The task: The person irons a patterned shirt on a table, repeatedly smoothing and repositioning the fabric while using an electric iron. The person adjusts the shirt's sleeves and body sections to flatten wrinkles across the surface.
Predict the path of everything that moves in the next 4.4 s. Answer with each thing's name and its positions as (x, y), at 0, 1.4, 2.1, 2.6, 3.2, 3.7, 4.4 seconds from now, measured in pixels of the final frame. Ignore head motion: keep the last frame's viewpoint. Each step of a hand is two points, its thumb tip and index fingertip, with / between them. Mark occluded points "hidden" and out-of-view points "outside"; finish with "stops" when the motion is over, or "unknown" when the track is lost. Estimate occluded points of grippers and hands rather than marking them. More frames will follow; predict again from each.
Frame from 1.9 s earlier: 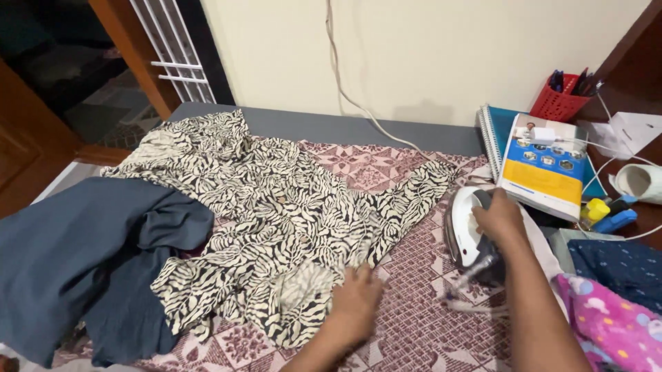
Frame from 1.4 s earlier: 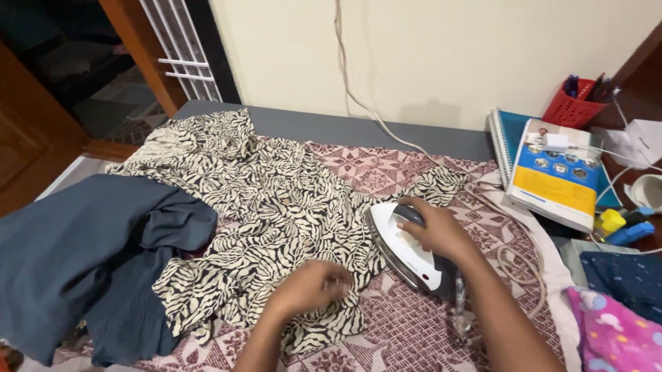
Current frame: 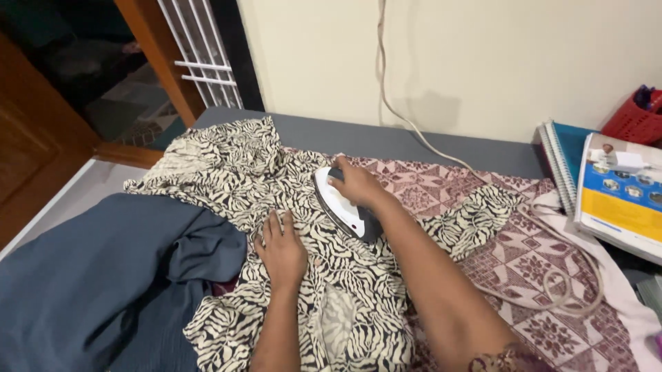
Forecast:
white and dark gray electric iron: (346, 205) (470, 275) (415, 315) (508, 229) (412, 311) (472, 268) (394, 289)
black and cream leaf-patterned shirt: (300, 227) (302, 243) (295, 229) stops
left hand: (296, 234)/(287, 212) (381, 349)/(394, 309) (357, 254)/(340, 228) (354, 259)/(334, 235) (340, 260)/(332, 237) (337, 262)/(333, 239) (312, 245)/(312, 233)
right hand: (331, 183)/(338, 168) (464, 257)/(469, 230) (415, 293)/(406, 261) (515, 207)/(514, 182) (423, 287)/(409, 259) (483, 259)/(464, 237) (383, 274)/(398, 265)

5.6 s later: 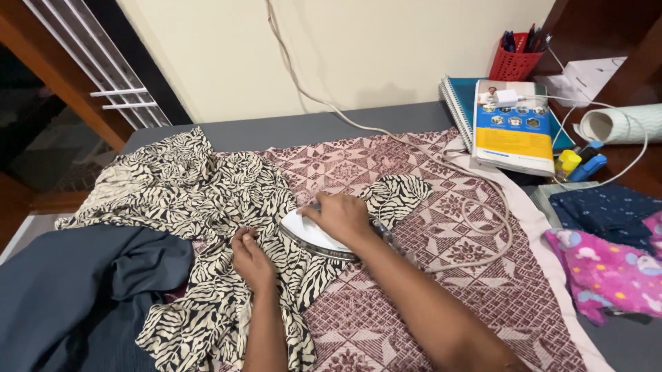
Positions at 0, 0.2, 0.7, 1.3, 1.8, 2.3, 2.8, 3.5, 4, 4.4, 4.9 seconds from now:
white and dark gray electric iron: (324, 229) (342, 222) (442, 192) (399, 231) (345, 256) (346, 246) (425, 203) (408, 223) hidden hidden hidden
black and cream leaf-patterned shirt: (236, 222) (236, 222) (236, 222) (236, 222) (236, 222) (236, 222) (236, 222) (236, 222) (232, 252) (204, 238) (204, 238)
left hand: (245, 237)/(246, 229) (248, 236)/(249, 230) (256, 234)/(257, 230) (260, 232)/(260, 229) (250, 235)/(254, 230) (250, 238)/(251, 233) (261, 234)/(257, 234) (337, 289)/(318, 260) (306, 267)/(300, 264) (216, 309)/(180, 295) outside/(88, 367)
right hand: (302, 213)/(323, 210) (325, 210)/(336, 199) (432, 160)/(448, 159) (393, 199)/(411, 197) (334, 222)/(333, 206) (330, 213)/(327, 199) (407, 175)/(407, 161) (392, 196)/(395, 177) (421, 228)/(419, 189) (272, 307)/(223, 261) outside/(102, 362)

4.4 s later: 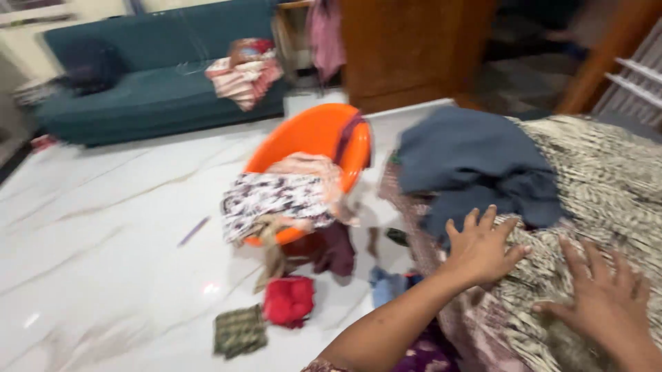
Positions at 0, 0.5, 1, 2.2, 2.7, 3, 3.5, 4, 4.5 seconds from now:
black and cream leaf-patterned shirt: (600, 212) (600, 212) (600, 212) (570, 267) outside outside outside outside (622, 283)
left hand: (533, 254)/(520, 220) (454, 238)/(445, 192) (505, 283)/(524, 260) (508, 208)/(511, 215) outside (541, 166)/(536, 172) (529, 283)/(532, 277) (623, 290)/(597, 274) (539, 220)/(535, 204)
right hand: (538, 305)/(564, 238) (449, 251)/(446, 197) (548, 340)/(581, 295) outside outside outside outside outside outside

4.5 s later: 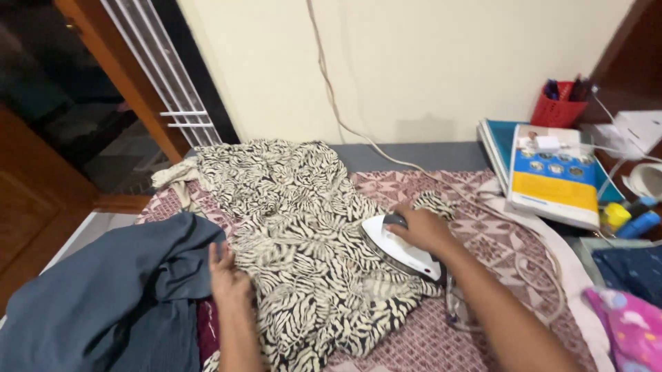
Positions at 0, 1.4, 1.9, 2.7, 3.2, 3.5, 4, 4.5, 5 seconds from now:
white and dark gray electric iron: (403, 247) (311, 181) (373, 226) (333, 211) (323, 237) (297, 287) (257, 236) (231, 222) (256, 269)
black and cream leaf-patterned shirt: (305, 243) (281, 222) (288, 223) (294, 235) stops
left hand: (232, 258)/(220, 247) (217, 229)/(178, 210) (201, 243)/(174, 223) (292, 239)/(276, 219) (266, 295)/(230, 270) (260, 325)/(235, 294) (249, 278)/(238, 269) (229, 277)/(226, 274) (212, 276)/(213, 271)
right hand: (389, 228)/(396, 212) (301, 166)/(312, 160) (368, 213)/(378, 206) (323, 195)/(335, 188) (313, 213)/(323, 197) (290, 261)/(278, 242) (256, 212)/(254, 198) (232, 211)/(219, 197) (258, 253)/(248, 236)

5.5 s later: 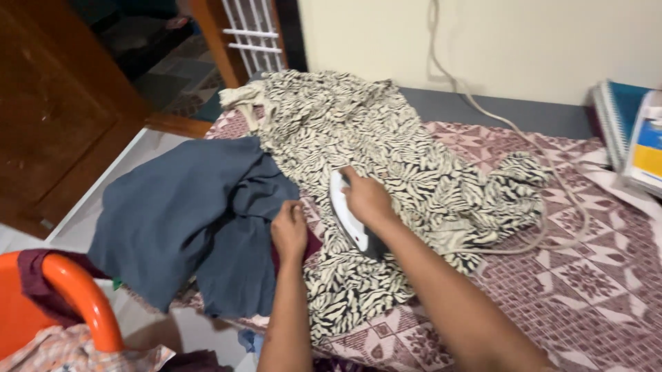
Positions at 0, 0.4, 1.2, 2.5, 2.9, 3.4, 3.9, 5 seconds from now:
white and dark gray electric iron: (357, 214) (349, 208) (494, 182) (476, 199) (448, 233) (435, 232) (452, 223) (553, 291)
black and cream leaf-patterned shirt: (378, 181) (378, 181) (378, 181) (385, 188) (379, 187) (382, 189) (380, 189) (386, 194)
left hand: (298, 208)/(300, 206) (298, 213)/(300, 209) (388, 221)/(391, 217) (441, 304)/(447, 294) (405, 309)/(402, 296) (471, 278)/(464, 271) (492, 348)/(505, 327) (460, 328)/(434, 313)
right hand: (343, 192)/(343, 174) (340, 199)/(326, 176) (490, 179)/(479, 154) (468, 196)/(473, 180) (440, 232)/(442, 216) (429, 237)/(431, 220) (440, 222)/(443, 201) (538, 293)/(539, 270)

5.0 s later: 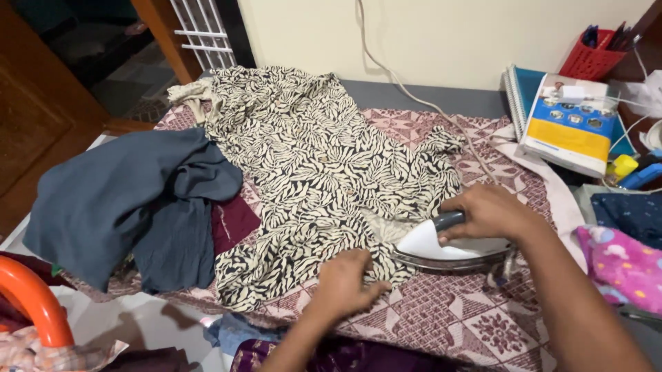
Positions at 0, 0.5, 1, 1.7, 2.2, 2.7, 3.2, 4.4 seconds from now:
white and dark gray electric iron: (455, 242) (442, 262) (391, 289) (449, 256) (434, 259) (413, 258) (351, 280) (491, 209)
left hand: (382, 283)/(362, 273) (363, 271)/(359, 272) (295, 228)/(299, 223) (334, 269)/(323, 267) (308, 269)/(303, 263) (301, 287)/(311, 275) (268, 261)/(270, 252) (427, 256)/(419, 249)
right hand: (442, 245)/(446, 226) (432, 269)/(434, 248) (378, 292)/(388, 270) (431, 254)/(444, 238) (423, 266)/(436, 249) (401, 264)/(408, 244) (331, 284)/(345, 264) (476, 200)/(504, 185)

